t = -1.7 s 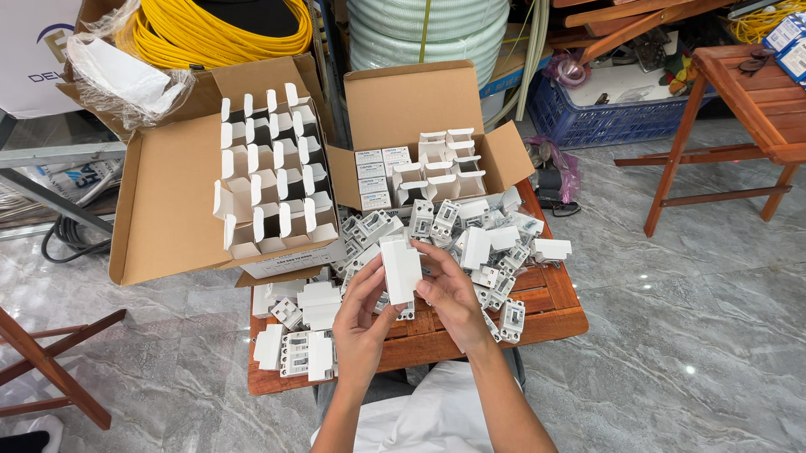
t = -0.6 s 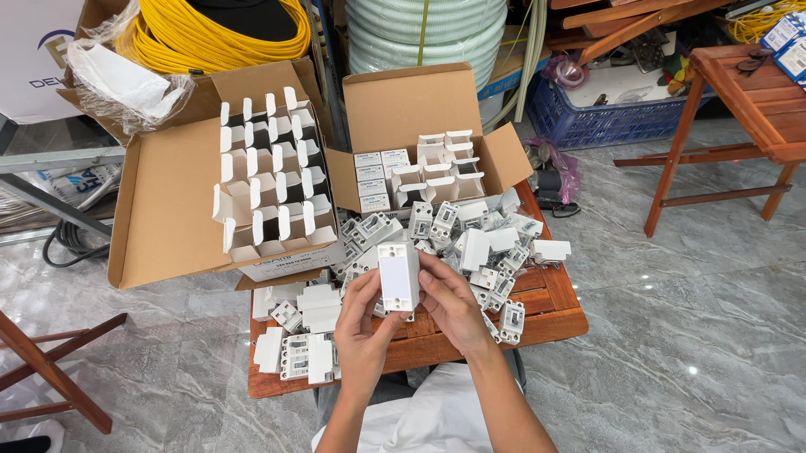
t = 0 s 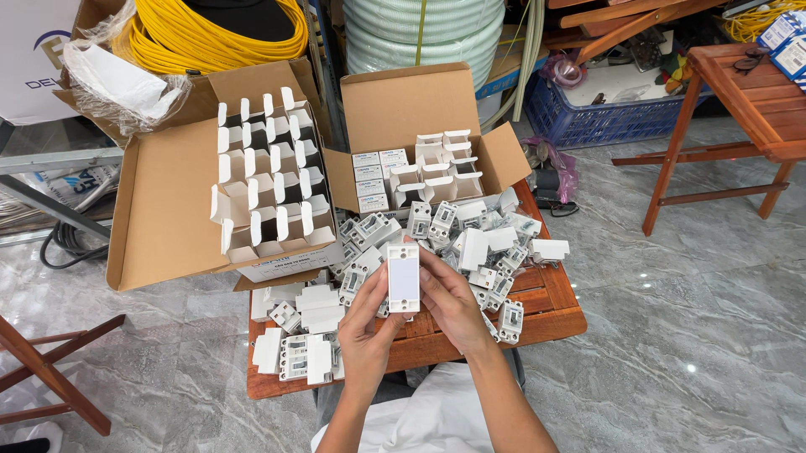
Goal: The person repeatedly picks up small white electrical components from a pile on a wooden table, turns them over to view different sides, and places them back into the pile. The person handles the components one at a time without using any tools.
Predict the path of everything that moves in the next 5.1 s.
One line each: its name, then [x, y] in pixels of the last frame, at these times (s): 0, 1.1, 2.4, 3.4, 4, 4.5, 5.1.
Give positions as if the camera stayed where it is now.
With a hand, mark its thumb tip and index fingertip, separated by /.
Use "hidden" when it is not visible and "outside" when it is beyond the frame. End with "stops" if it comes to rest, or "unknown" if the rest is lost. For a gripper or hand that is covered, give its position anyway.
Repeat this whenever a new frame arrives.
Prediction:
left hand: [402, 312]/[388, 274] [402, 309]/[386, 273] [405, 305]/[382, 268] [407, 303]/[382, 269] [413, 305]/[396, 269] [397, 299]/[386, 253] [398, 292]/[400, 273]
right hand: [420, 273]/[407, 242] [421, 275]/[414, 249] [421, 274]/[406, 248] [426, 270]/[420, 244] [433, 259]/[413, 250] [418, 264]/[393, 256] [417, 258]/[387, 254]

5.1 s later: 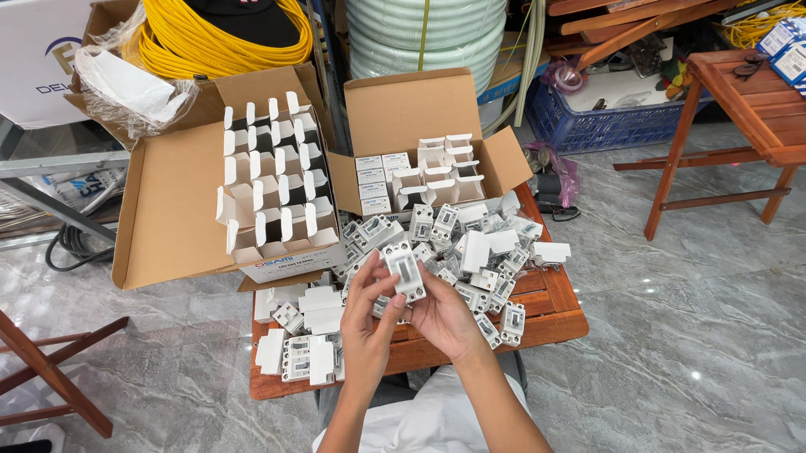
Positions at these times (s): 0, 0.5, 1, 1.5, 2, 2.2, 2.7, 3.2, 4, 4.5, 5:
white circuit breaker: [403, 271] [411, 283] [414, 287] [415, 286] [410, 285] [410, 287] [413, 283] [392, 281] [417, 285] [474, 283] [489, 283]
left hand: [398, 298]/[400, 279] [408, 307]/[398, 272] [402, 306]/[398, 275] [407, 307]/[399, 272] [403, 308]/[393, 272] [405, 308]/[394, 273] [406, 310]/[409, 285] [370, 294]/[369, 274] [402, 285]/[405, 264] [426, 175]/[410, 190] [396, 169]/[388, 157]
right hand: [418, 264]/[388, 261] [429, 264]/[411, 265] [428, 262]/[401, 260] [430, 263]/[399, 264] [426, 267]/[394, 271] [425, 269]/[404, 267] [427, 264]/[420, 256] [421, 283]/[421, 262] [416, 294]/[415, 270] [481, 281]/[483, 263] [501, 281]/[500, 267]

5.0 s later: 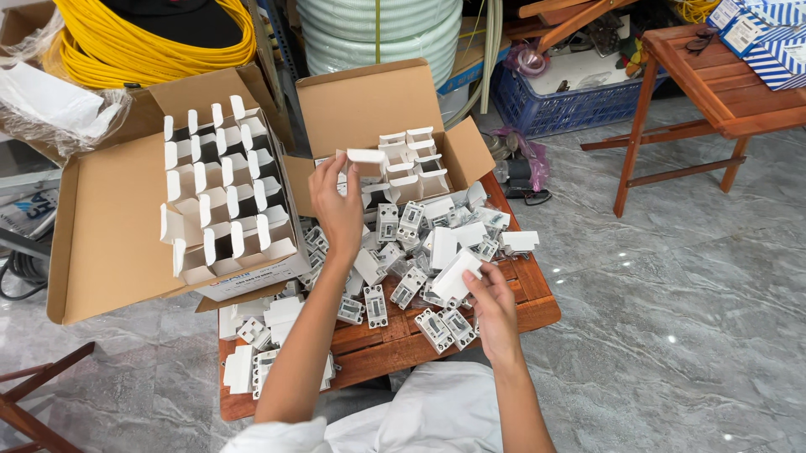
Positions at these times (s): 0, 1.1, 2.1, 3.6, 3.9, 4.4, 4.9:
white circuit breaker: [457, 277] [374, 339] [373, 341] [375, 347] [370, 352] stops
small white cardboard box: [365, 167] [370, 361] [374, 346] stops
small clear bag of screws: hidden hidden hidden [474, 213] [447, 224] [398, 294] [373, 304]
left hand: [354, 168]/[344, 156] [397, 364]/[364, 328] [397, 363]/[368, 327] [394, 358]/[367, 329] [380, 348]/[347, 313] [398, 306]/[399, 300] [373, 303]/[376, 291]
right hand: [468, 275]/[467, 260] [380, 346]/[384, 321] [376, 355]/[382, 333] [463, 213]/[464, 215] [453, 219]/[446, 222] [399, 282]/[392, 287] [382, 309]/[372, 307]

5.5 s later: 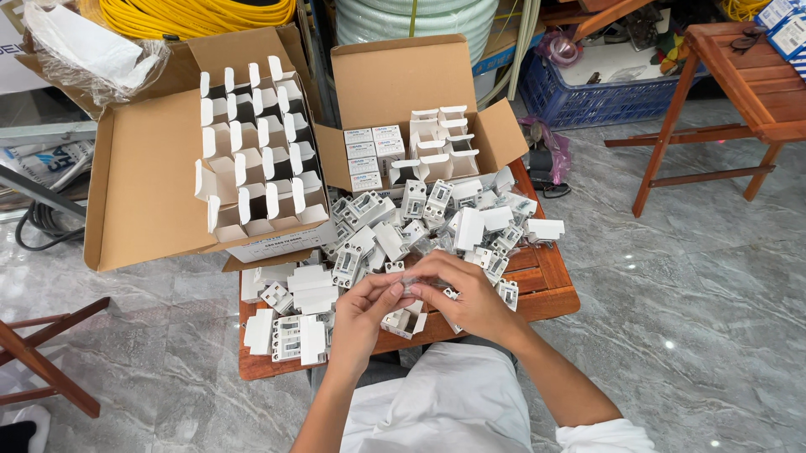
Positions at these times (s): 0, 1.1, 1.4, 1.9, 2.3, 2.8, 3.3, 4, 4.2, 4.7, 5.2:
small white cardboard box: [403, 321] [403, 313] [401, 312] [401, 314] [398, 317] [397, 315] [400, 314] [399, 314] [398, 312] [424, 250] [404, 130]
small clear bag of screws: [408, 286] [398, 313] hidden hidden hidden hidden hidden hidden hidden hidden hidden
left hand: [400, 286]/[405, 273] [383, 320]/[385, 317] [381, 321]/[383, 318] [388, 333]/[391, 317] [388, 332]/[388, 324] [388, 331]/[384, 309] [387, 325]/[389, 310] [376, 326]/[388, 321] [380, 327]/[387, 321] [384, 273]/[384, 251] [416, 201]/[375, 170]
right hand: [411, 287]/[403, 278] [414, 323]/[398, 324] [404, 335]/[395, 310] [419, 336]/[411, 318] [404, 342]/[416, 326] [405, 327]/[400, 317] [407, 320]/[401, 314] [402, 333]/[399, 321] [403, 329]/[398, 318] [429, 266]/[426, 237] [403, 146]/[401, 119]

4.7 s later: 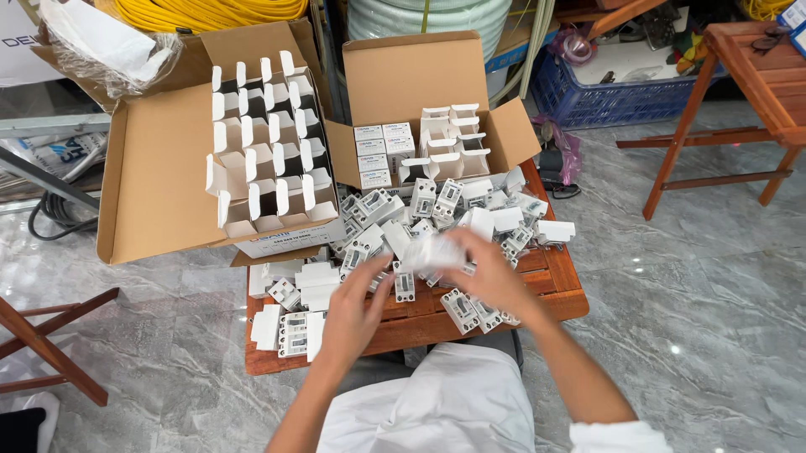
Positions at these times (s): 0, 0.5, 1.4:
small white cardboard box: [435, 254] [416, 131] [402, 148]
left hand: [394, 277]/[394, 254] [426, 203]/[385, 171] [421, 211]/[387, 168]
right hand: [439, 270]/[437, 241] [414, 147]/[413, 120] [412, 159]/[407, 143]

